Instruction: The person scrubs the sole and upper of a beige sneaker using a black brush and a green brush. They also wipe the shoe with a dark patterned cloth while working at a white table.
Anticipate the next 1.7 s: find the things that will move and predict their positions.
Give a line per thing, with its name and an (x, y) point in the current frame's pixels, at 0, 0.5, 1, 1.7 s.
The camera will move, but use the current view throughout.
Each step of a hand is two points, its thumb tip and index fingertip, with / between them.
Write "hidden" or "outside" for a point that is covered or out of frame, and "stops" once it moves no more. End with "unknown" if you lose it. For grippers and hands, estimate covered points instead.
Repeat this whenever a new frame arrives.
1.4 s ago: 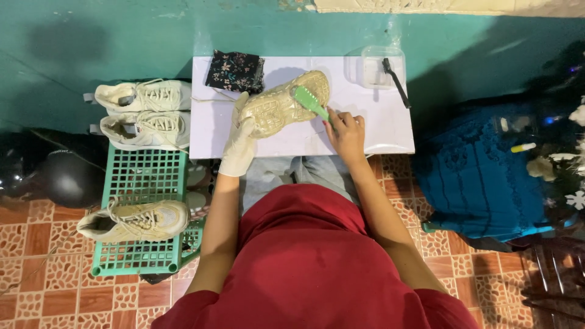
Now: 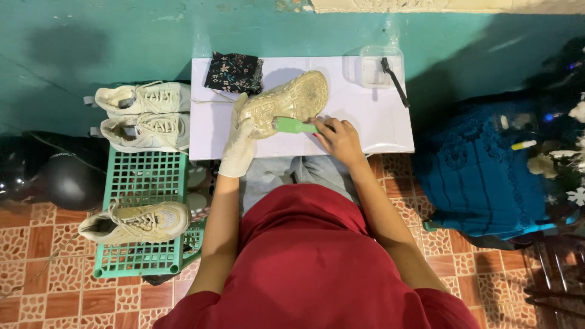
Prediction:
green brush: (295, 125) (305, 107) (300, 108) (298, 111)
right hand: (317, 129)/(316, 119) (322, 122)/(323, 109) (320, 127)/(321, 113) (321, 125)/(322, 114)

